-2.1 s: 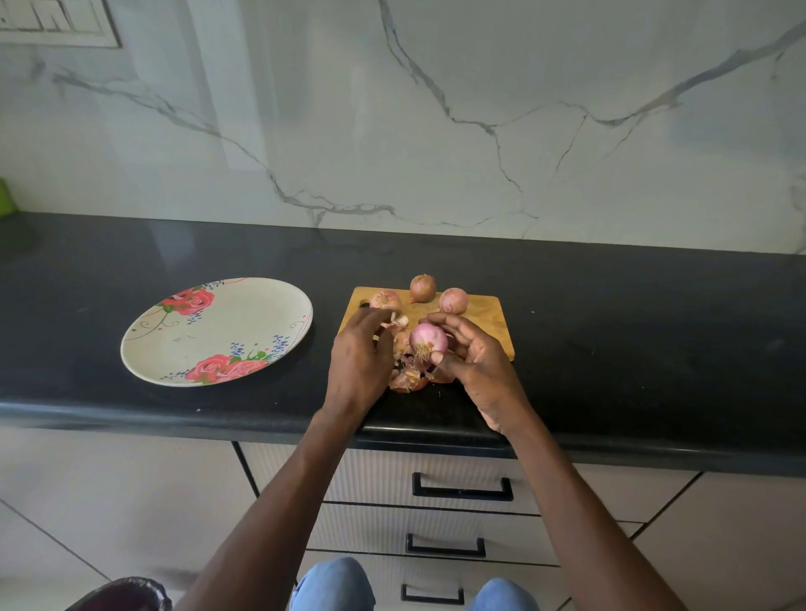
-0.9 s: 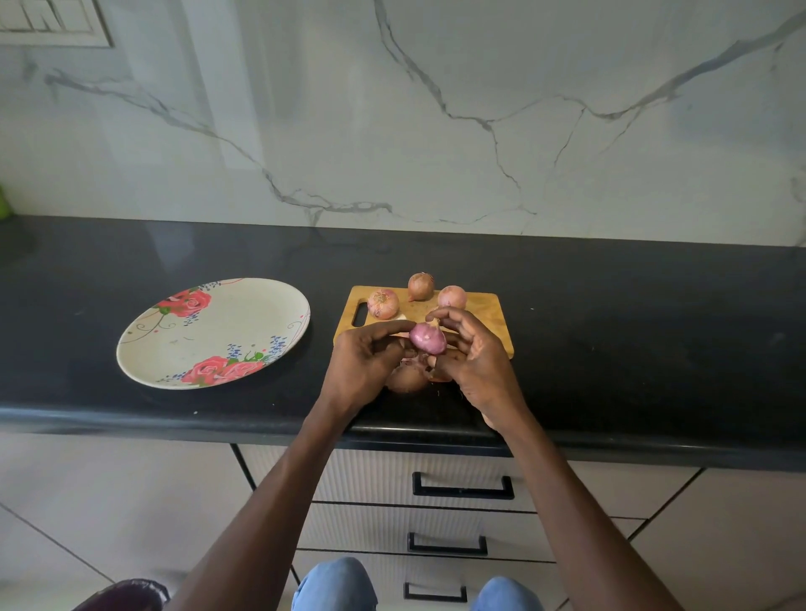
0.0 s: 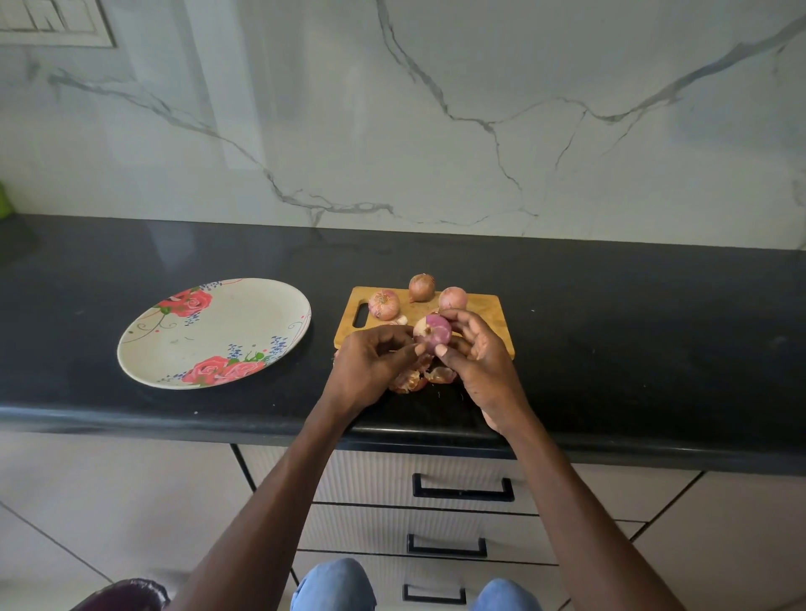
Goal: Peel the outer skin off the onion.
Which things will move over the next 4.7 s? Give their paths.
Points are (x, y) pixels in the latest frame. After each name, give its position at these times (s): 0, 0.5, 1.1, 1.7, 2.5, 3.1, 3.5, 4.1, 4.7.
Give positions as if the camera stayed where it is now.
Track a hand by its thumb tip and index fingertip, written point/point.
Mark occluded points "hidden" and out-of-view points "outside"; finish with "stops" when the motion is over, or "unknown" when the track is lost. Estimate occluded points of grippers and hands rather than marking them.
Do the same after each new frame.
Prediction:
small purple onion: (433, 331) (431, 333) (425, 337) (424, 339) (426, 340) (431, 341) (435, 348) (439, 337) (430, 342)
left hand: (421, 343)/(422, 350) (416, 344)/(422, 324) (413, 352)/(420, 323) (404, 341)/(409, 326) (409, 339)/(410, 322) (419, 349)/(416, 337) (403, 336)/(403, 339) (415, 336)/(409, 308) (418, 348)/(420, 337)
right hand: (432, 347)/(437, 313) (434, 340)/(432, 311) (431, 344)/(426, 316) (429, 341)/(423, 316) (433, 340)/(426, 318) (424, 349)/(421, 332) (427, 355)/(425, 336) (440, 341)/(438, 324) (430, 350)/(429, 331)

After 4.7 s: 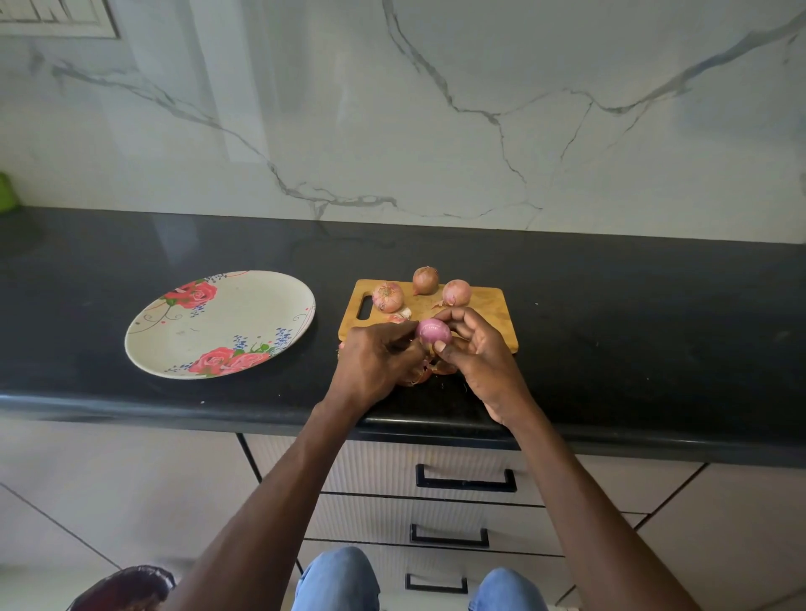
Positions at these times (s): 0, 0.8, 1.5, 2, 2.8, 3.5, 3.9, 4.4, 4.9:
left hand: (421, 339)/(423, 328) (405, 322)/(408, 315) (418, 342)/(415, 315) (400, 319)/(404, 306) (412, 335)/(417, 316) (407, 333)/(411, 319) (391, 323)/(392, 307) (415, 332)/(415, 311) (416, 335)/(415, 316)
right hand: (433, 342)/(432, 323) (440, 334)/(433, 313) (437, 339)/(429, 311) (439, 339)/(429, 318) (431, 336)/(432, 310) (432, 346)/(428, 315) (435, 343)/(432, 313) (436, 331)/(437, 304) (432, 337)/(433, 309)

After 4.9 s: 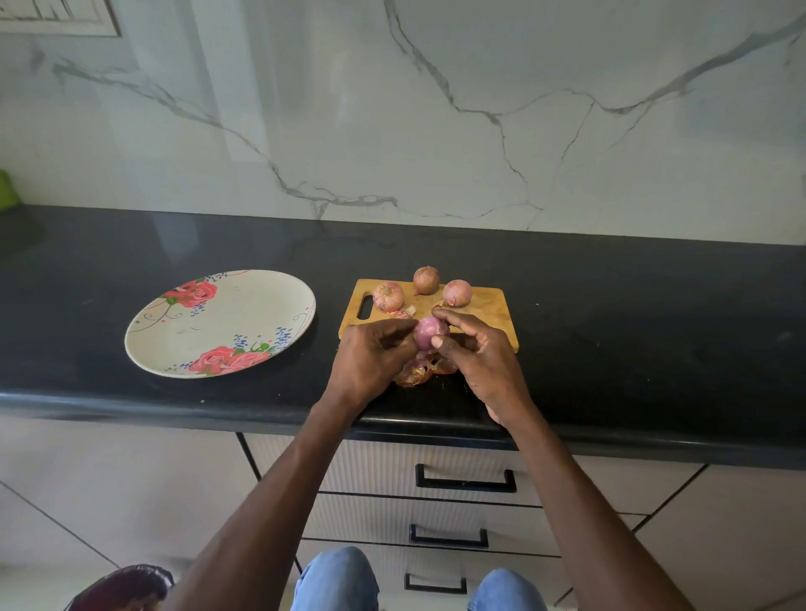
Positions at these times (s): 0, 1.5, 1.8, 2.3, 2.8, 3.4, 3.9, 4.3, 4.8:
left hand: (416, 334)/(416, 316) (419, 329)/(414, 305) (415, 334)/(421, 313) (412, 336)/(421, 308) (419, 332)/(427, 311) (408, 330)/(412, 311) (412, 333)/(419, 319) (408, 336)/(414, 323) (392, 322)/(395, 310)
right hand: (432, 337)/(433, 309) (439, 325)/(444, 313) (438, 326)/(433, 309) (433, 331)/(435, 320) (428, 334)/(431, 327) (429, 330)/(431, 319) (437, 331)/(430, 310) (423, 335)/(430, 317) (445, 321)/(437, 311)

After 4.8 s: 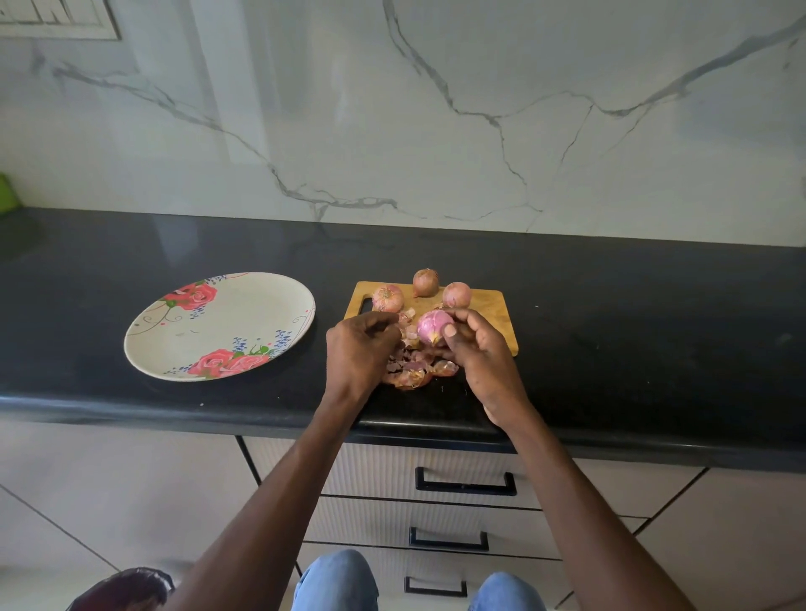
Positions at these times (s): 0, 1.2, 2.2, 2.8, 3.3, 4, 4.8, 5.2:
left hand: (391, 325)/(394, 312) (415, 337)/(418, 322) (408, 330)/(410, 320) (391, 315)/(398, 317) (421, 337)/(416, 313) (413, 333)/(411, 320) (395, 322)/(391, 289) (419, 338)/(416, 310)
right hand: (444, 324)/(436, 313) (423, 348)/(426, 317) (421, 351)/(420, 324) (434, 336)/(440, 318) (433, 343)/(433, 317) (430, 346)/(430, 324) (444, 327)/(442, 314) (435, 323)/(439, 317)

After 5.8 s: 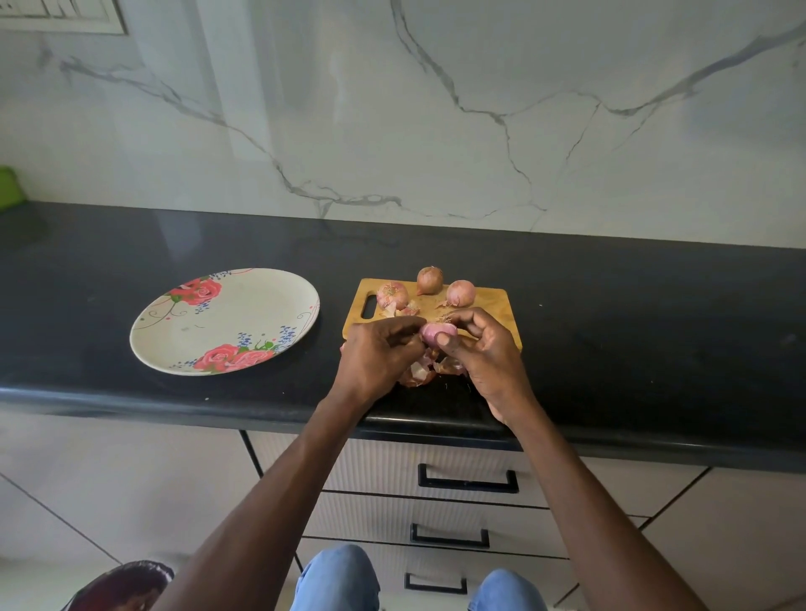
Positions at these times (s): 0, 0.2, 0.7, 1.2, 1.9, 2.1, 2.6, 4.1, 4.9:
left hand: (416, 337)/(424, 320) (413, 332)/(417, 316) (428, 330)/(421, 304) (421, 337)/(420, 314) (398, 317)/(395, 302) (411, 320)/(411, 298) (416, 334)/(420, 315) (422, 331)/(431, 320) (404, 329)/(413, 295)
right hand: (434, 332)/(441, 324) (439, 326)/(439, 315) (446, 320)/(446, 322) (432, 323)/(440, 327) (452, 322)/(434, 312) (452, 321)/(435, 311) (436, 335)/(432, 310) (421, 345)/(440, 326) (453, 316)/(445, 311)

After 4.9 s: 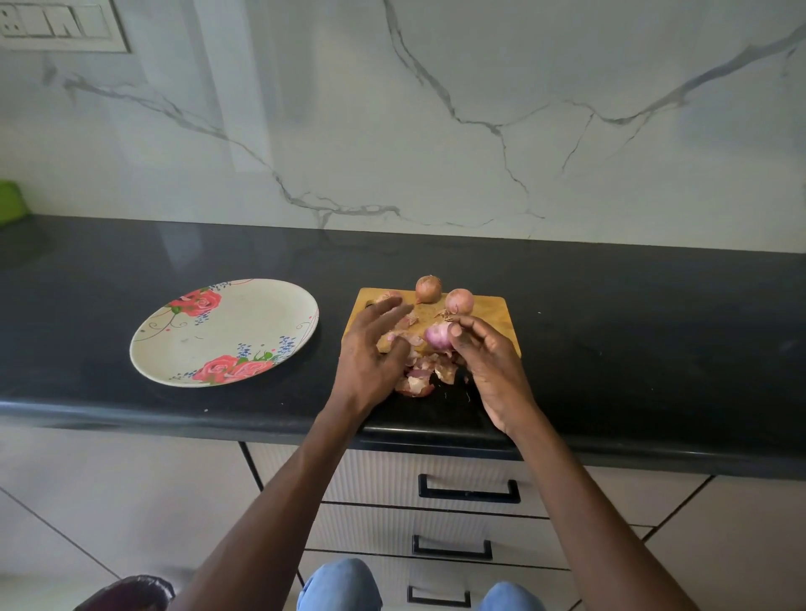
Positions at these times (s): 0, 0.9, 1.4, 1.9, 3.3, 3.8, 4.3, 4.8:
left hand: (402, 339)/(411, 305) (422, 348)/(428, 318) (418, 344)/(419, 324) (406, 330)/(409, 318) (418, 346)/(429, 322) (413, 346)/(421, 324) (409, 342)/(422, 322) (428, 335)/(421, 329)
right hand: (451, 325)/(443, 320) (440, 329)/(450, 342) (435, 336)/(446, 351) (431, 366)/(435, 333) (430, 358)/(434, 323) (427, 359)/(433, 326) (428, 352)/(435, 323) (420, 357)/(433, 326)

